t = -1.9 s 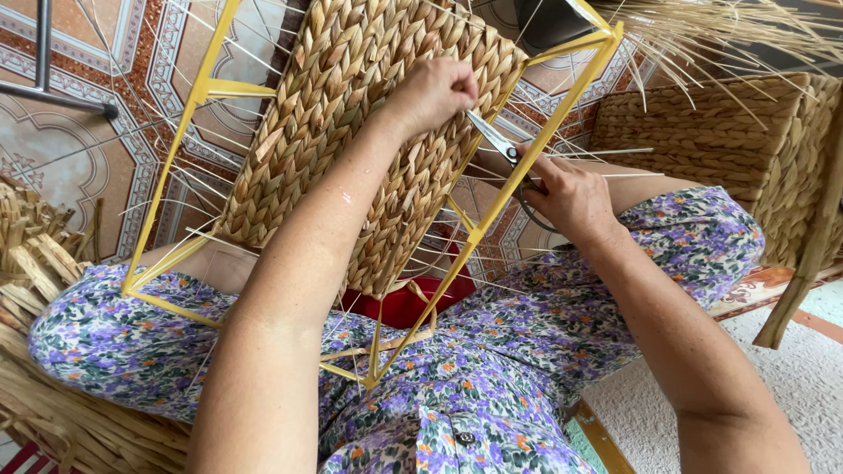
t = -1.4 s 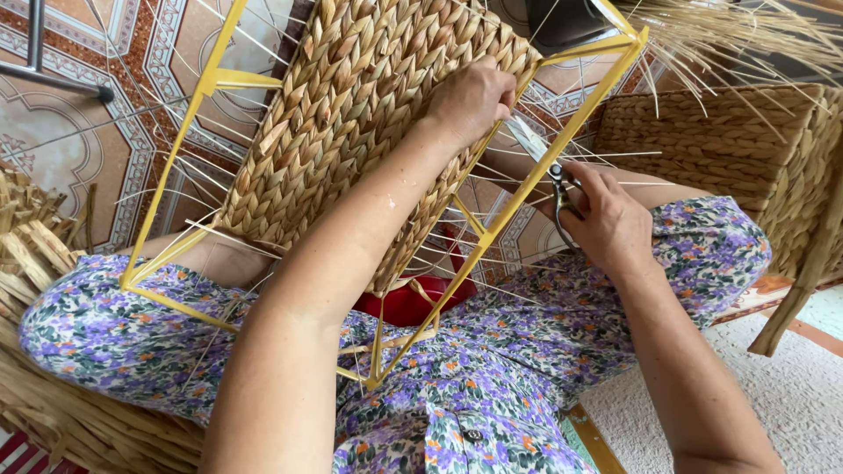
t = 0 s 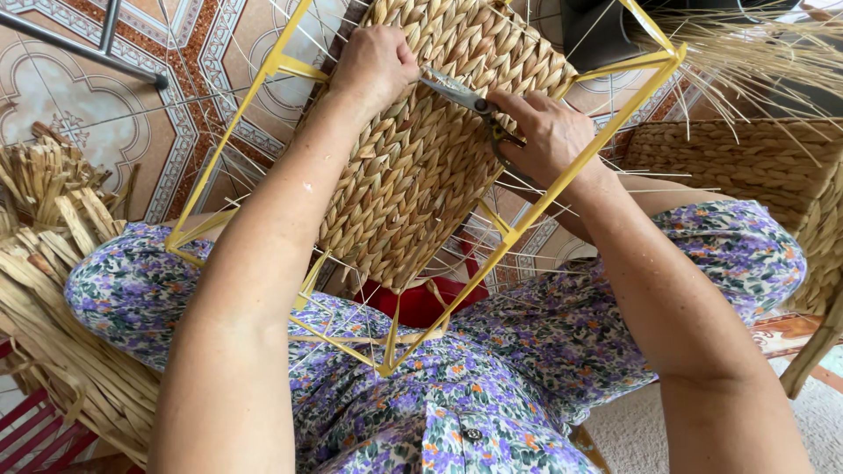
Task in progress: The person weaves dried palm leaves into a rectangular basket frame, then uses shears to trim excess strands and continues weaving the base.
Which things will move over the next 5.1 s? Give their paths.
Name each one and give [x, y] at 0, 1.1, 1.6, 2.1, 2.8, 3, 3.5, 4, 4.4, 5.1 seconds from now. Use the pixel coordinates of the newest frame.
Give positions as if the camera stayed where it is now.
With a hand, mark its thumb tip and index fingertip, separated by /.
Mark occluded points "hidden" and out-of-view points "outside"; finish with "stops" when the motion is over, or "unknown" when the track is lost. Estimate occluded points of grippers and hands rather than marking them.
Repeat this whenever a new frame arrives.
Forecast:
metal shears: [481, 105] [470, 119] [491, 125] [477, 127] [455, 87] [441, 91] [440, 94] [435, 74] [429, 78] [422, 77]
yellow basket frame with woven base: [425, 145] [431, 142] [434, 141] [433, 139] [430, 135] [431, 138] [428, 138] [430, 137] [432, 133] [436, 128]
left hand: [411, 67]/[405, 67] [404, 42]/[401, 45] [425, 81]/[422, 81] [426, 54]/[420, 55] [377, 31]/[369, 24] [372, 46]/[366, 36] [364, 1]/[361, 0] [348, 10]/[347, 8] outside/[351, 4] [364, 33]/[348, 18]
right hand: [499, 146]/[492, 97] [483, 148]/[477, 101] [507, 160]/[498, 111] [493, 167]/[484, 114] [472, 126]/[468, 75] [459, 133]/[452, 77] [458, 133]/[452, 84] [461, 114]/[449, 60] [450, 119]/[429, 61] [452, 100]/[423, 66]

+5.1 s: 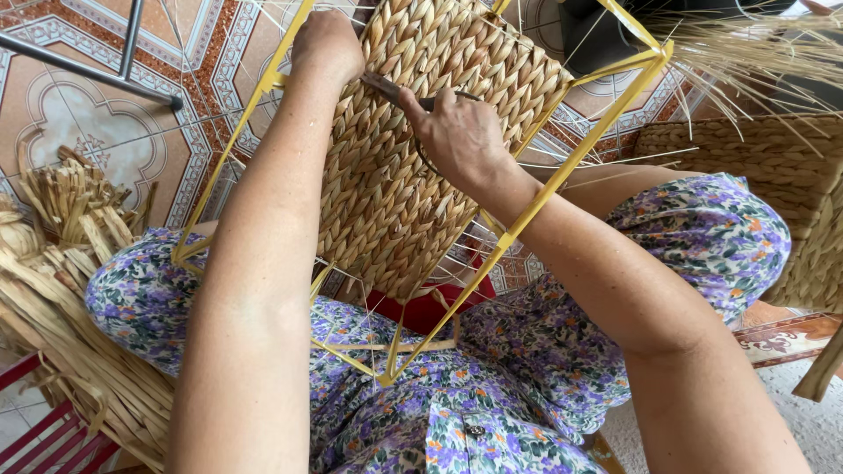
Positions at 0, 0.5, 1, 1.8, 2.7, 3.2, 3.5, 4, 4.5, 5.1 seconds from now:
metal shears: [402, 97] [400, 102] [401, 105] [420, 97] [400, 140] [389, 144] [393, 143] [510, 137] [586, 131] [524, 158]
yellow basket frame with woven base: [421, 145] [423, 141] [423, 143] [420, 150] [398, 174] [417, 151] [420, 150] [419, 152] [413, 122] [412, 125]
left hand: [347, 60]/[332, 48] [332, 44]/[324, 34] [332, 41]/[316, 28] [362, 73]/[351, 71] [276, 187]/[275, 173] [306, 128]/[306, 129] [318, 122]/[315, 114] [299, 151]/[296, 123] [320, 76]/[308, 64] [445, 123]/[442, 113]
right hand: [432, 117]/[403, 87] [436, 127]/[401, 97] [425, 140]/[400, 97] [441, 139]/[425, 85] [425, 165]/[402, 128] [416, 172]/[388, 130] [420, 170]/[390, 131] [531, 164]/[521, 128] [581, 161]/[595, 115] [543, 192]/[530, 149]

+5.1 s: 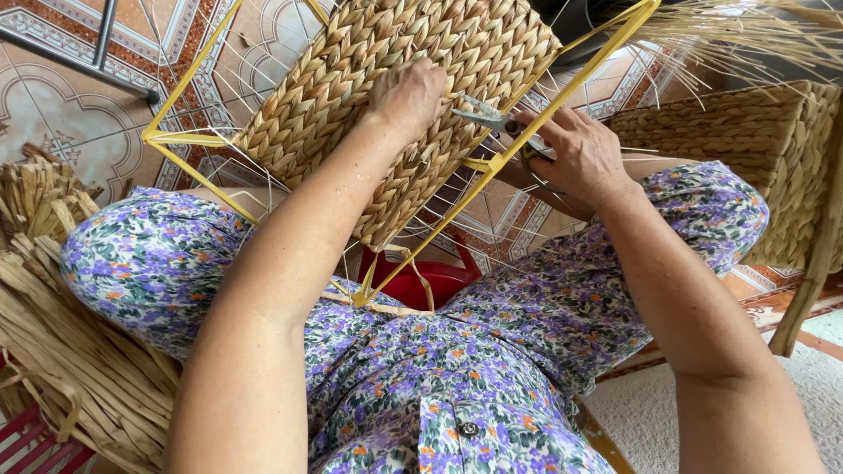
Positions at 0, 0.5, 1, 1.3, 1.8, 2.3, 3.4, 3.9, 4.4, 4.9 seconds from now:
metal shears: [511, 126] [493, 131] [547, 145] [538, 148] [522, 149] [534, 153] [544, 143] [530, 156] [482, 154] [479, 158]
left hand: [432, 97]/[429, 86] [445, 78]/[441, 86] [459, 131]/[459, 102] [461, 115]/[459, 110] [483, 115]/[476, 110] [488, 76]/[490, 78] [507, 84]/[506, 91] [417, 147]/[403, 133] [431, 133]/[427, 130] [422, 105]/[416, 105]
right hand: [530, 161]/[517, 117] [502, 161]/[497, 116] [559, 182]/[558, 138] [551, 187]/[549, 142] [535, 192]/[536, 141] [546, 188]/[549, 146] [545, 181]/[555, 144] [538, 197]/[541, 149] [500, 187]/[486, 146] [498, 187]/[490, 154]

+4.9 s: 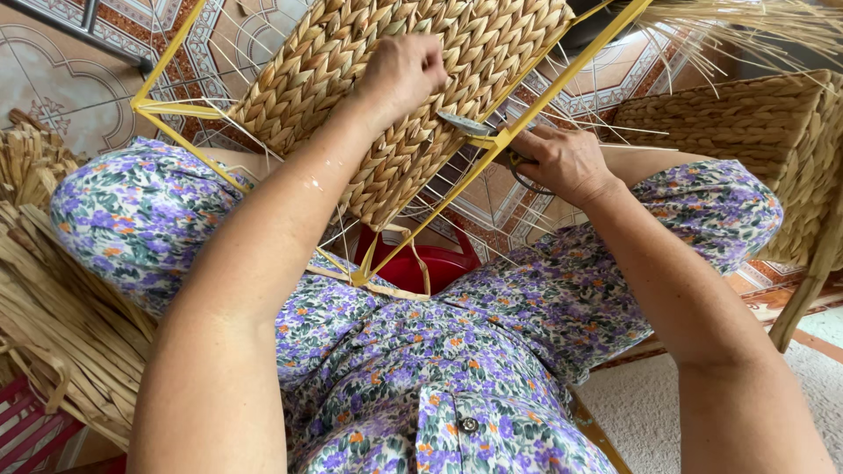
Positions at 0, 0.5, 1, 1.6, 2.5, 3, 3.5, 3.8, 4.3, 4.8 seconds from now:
metal shears: [493, 136] [524, 196] [467, 159] [458, 158] [448, 162] [502, 203] [495, 177] [459, 229] [430, 226] [432, 224]
left hand: [436, 78]/[430, 78] [396, 112]/[394, 119] [402, 117]/[399, 116] [417, 124]/[401, 117] [421, 129]/[402, 123] [396, 114]/[401, 104] [401, 165]/[394, 161] [395, 203]/[391, 178] [410, 187]/[404, 172] [402, 171]/[391, 169]
right hand: [511, 166]/[504, 131] [537, 228]/[524, 177] [493, 198]/[473, 153] [481, 191]/[462, 149] [477, 195]/[456, 154] [508, 233]/[506, 187] [500, 220]/[497, 177] [478, 248]/[459, 212] [458, 251]/[430, 210] [459, 251]/[433, 212]

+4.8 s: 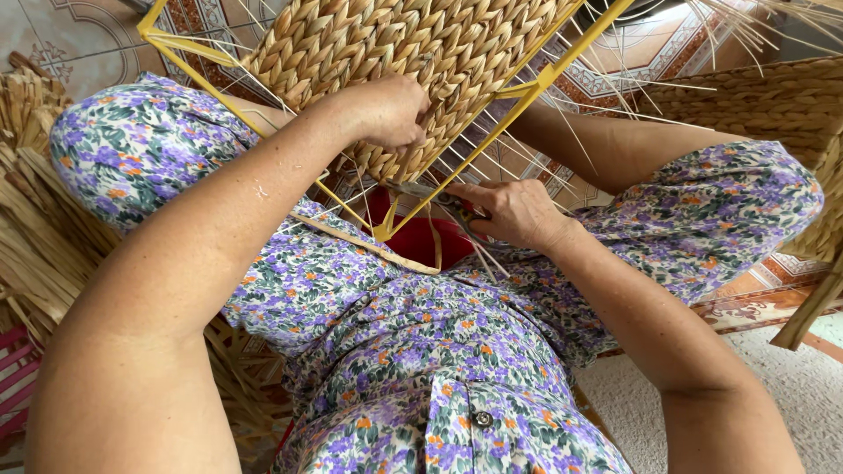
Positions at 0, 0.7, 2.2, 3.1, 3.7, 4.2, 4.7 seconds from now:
metal shears: [445, 199] [487, 183] [482, 161] [464, 168] [479, 159] [474, 164] [479, 167]
left hand: [418, 141]/[406, 139] [408, 191]/[406, 176] [406, 112]/[405, 115] [427, 129]/[413, 122] [417, 121]/[414, 105] [444, 99]/[429, 86] [444, 96]/[429, 83]
right hand: [472, 229]/[448, 187] [512, 211]/[493, 168] [504, 203]/[485, 151] [486, 199]/[468, 157] [486, 215]/[486, 160] stops

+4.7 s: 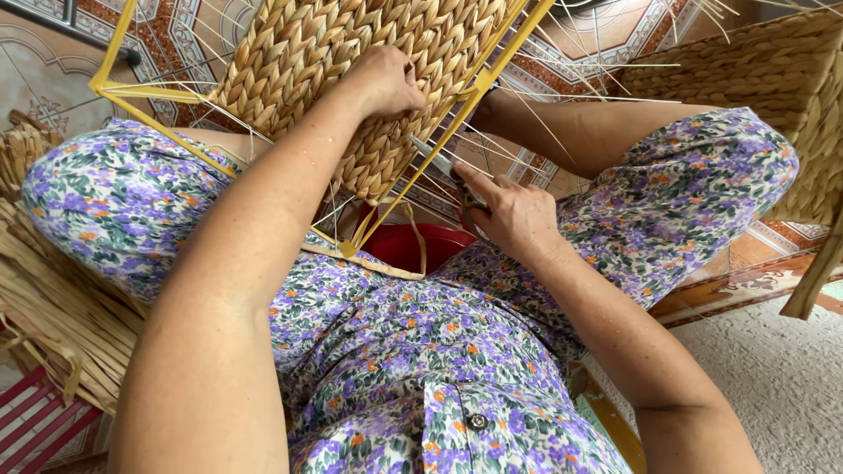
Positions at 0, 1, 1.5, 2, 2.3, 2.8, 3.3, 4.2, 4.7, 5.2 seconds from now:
metal shears: [450, 170] [448, 169] [451, 148] [445, 150] [445, 153] [455, 151] [431, 150] [397, 148] [415, 151] [413, 207]
yellow basket frame with woven base: [366, 58] [367, 59] [364, 61] [366, 52] [369, 50] [376, 47] [368, 49] [366, 53] [329, 66] [329, 66]
left hand: [414, 102]/[398, 91] [429, 97]/[427, 93] [418, 112]/[418, 101] [424, 113]/[424, 101] [426, 105]/[424, 95] [351, 129]/[342, 100] [342, 101]/[338, 93] [370, 122]/[349, 106] [331, 59]/[331, 66] [293, 192]/[298, 191]
right hand: [468, 212]/[457, 162] [466, 217]/[456, 167] [467, 197]/[462, 148] [463, 200]/[455, 145] [462, 199]/[454, 148] [469, 199]/[467, 144] [451, 195]/[436, 144] [429, 182]/[400, 140] [430, 194]/[420, 144] [405, 219]/[390, 186]

